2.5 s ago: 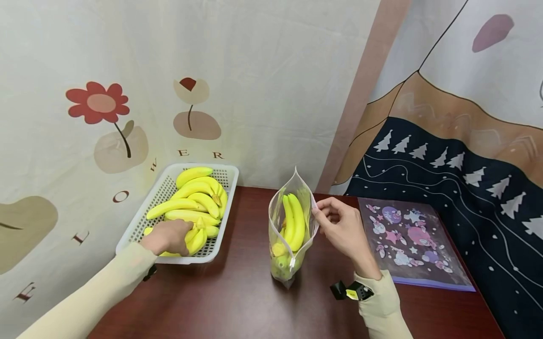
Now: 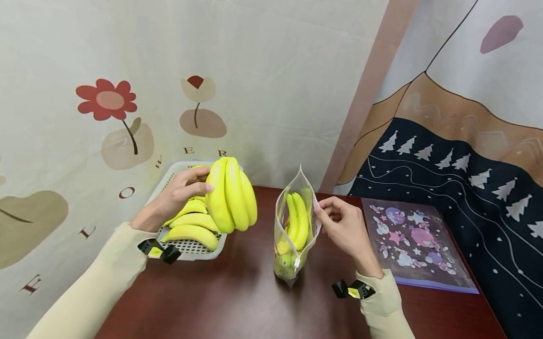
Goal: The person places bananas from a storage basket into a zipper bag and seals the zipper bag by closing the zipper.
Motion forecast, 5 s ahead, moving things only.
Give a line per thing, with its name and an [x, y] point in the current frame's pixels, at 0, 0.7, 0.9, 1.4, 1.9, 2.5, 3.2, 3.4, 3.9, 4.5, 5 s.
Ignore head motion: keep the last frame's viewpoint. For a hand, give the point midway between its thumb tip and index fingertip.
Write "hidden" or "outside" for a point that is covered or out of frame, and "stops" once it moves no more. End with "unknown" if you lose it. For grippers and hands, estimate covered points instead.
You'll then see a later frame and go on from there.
yellow banana bunch: [231, 195] [261, 177] [275, 177] [286, 187] [288, 195] [291, 210] [289, 219] [289, 219] [286, 224] [288, 221] [295, 226]
clear zipper bag with pink zipper: [295, 231] [294, 237] [292, 241] [293, 243] [291, 239] [287, 237] [287, 232] [287, 233] [284, 232] [285, 232] [293, 234]
left hand: [211, 182] [235, 168] [248, 165] [265, 183] [273, 202] [277, 217] [249, 197] [245, 208] [270, 210] [269, 245] [256, 262]
right hand: [308, 209] [304, 210] [303, 209] [306, 209] [305, 209] [305, 209] [306, 209] [306, 210] [295, 218] [299, 207] [311, 189]

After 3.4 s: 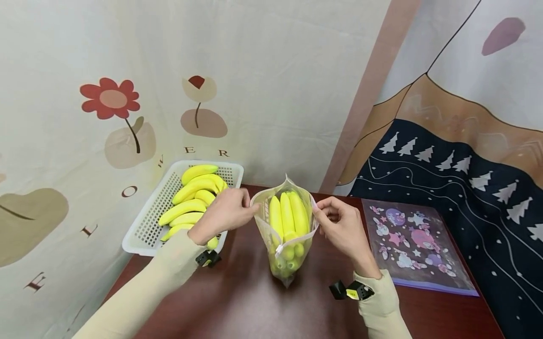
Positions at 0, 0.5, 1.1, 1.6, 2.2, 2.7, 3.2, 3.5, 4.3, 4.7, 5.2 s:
yellow banana bunch: [289, 219] [286, 224] [288, 221] [295, 226] [296, 230] [299, 233] [304, 241] [311, 245] [309, 247] [310, 252] [303, 257]
clear zipper bag with pink zipper: [287, 233] [284, 232] [285, 232] [292, 234] [288, 231] [292, 233] [298, 242] [304, 245] [303, 246] [304, 248] [301, 250]
left hand: [245, 208] [270, 210] [269, 245] [256, 261] [247, 227] [241, 215] [246, 214] [252, 212] [248, 217] [250, 216] [253, 219]
right hand: [306, 210] [295, 218] [299, 208] [311, 189] [322, 203] [330, 208] [343, 217] [348, 219] [341, 211] [291, 212] [255, 214]

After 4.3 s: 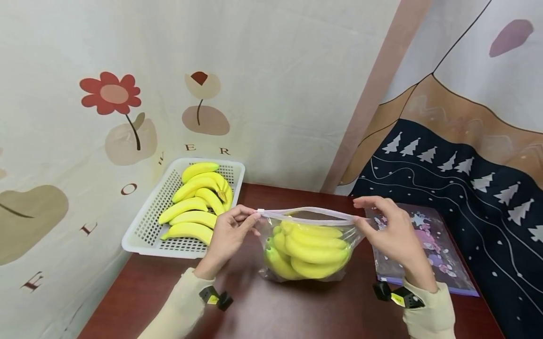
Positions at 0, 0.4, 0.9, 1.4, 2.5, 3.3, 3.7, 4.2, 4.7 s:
yellow banana bunch: [314, 248] [315, 252] [308, 257] [308, 257] [308, 254] [309, 249] stops
left hand: [252, 217] [254, 216] [257, 219] [257, 221] [266, 218] [253, 214] [255, 214] stops
right hand: [346, 212] [296, 212] [260, 214] [263, 219] [272, 218] [282, 216] [287, 216] [295, 217] [308, 218]

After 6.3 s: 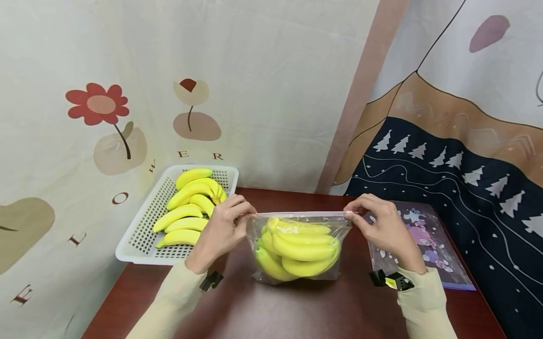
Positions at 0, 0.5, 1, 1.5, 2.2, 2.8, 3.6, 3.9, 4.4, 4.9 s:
yellow banana bunch: [304, 246] [300, 242] [299, 237] [299, 227] [287, 215] [285, 214] [278, 207] stops
clear zipper bag with pink zipper: [298, 247] [295, 244] [293, 239] [295, 232] [285, 224] [282, 222] [276, 215] stops
left hand: [248, 215] [242, 213] [242, 204] [254, 236] [246, 222] [253, 227] [248, 221] [250, 223] [288, 238] [327, 258]
right hand: [339, 215] [331, 218] [311, 247] [310, 240] [294, 223] [297, 214] [288, 211] [303, 212] [337, 216] [365, 222]

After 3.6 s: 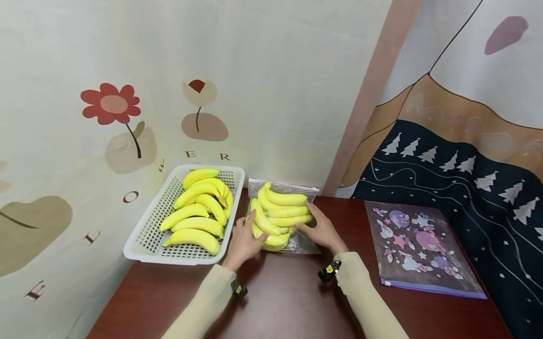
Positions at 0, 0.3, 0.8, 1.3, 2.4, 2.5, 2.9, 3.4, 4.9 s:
purple cartoon-print zipper bag: [420, 248] [420, 248] [420, 248] [420, 249] [419, 250] [419, 250] [418, 250] [418, 255] [406, 266]
left hand: [254, 222] [256, 225] [294, 240] [333, 262] [383, 281] [381, 284] [378, 287] [369, 281] [368, 286]
right hand: [295, 213] [309, 214] [344, 218] [373, 225] [381, 233] [381, 234] [381, 234] [379, 235] [383, 238]

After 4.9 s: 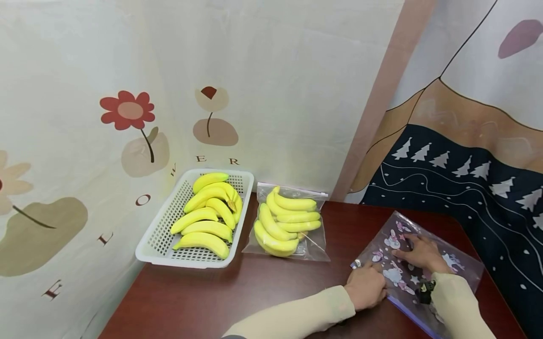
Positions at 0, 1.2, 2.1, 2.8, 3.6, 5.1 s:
purple cartoon-print zipper bag: [418, 273] [412, 279] [406, 279] [406, 281] [405, 283] [372, 260]
left hand: [379, 293] [371, 287] [357, 269] [346, 265] [353, 302] [329, 256]
right hand: [394, 244] [390, 251] [394, 257] [387, 256] [346, 259] [352, 249]

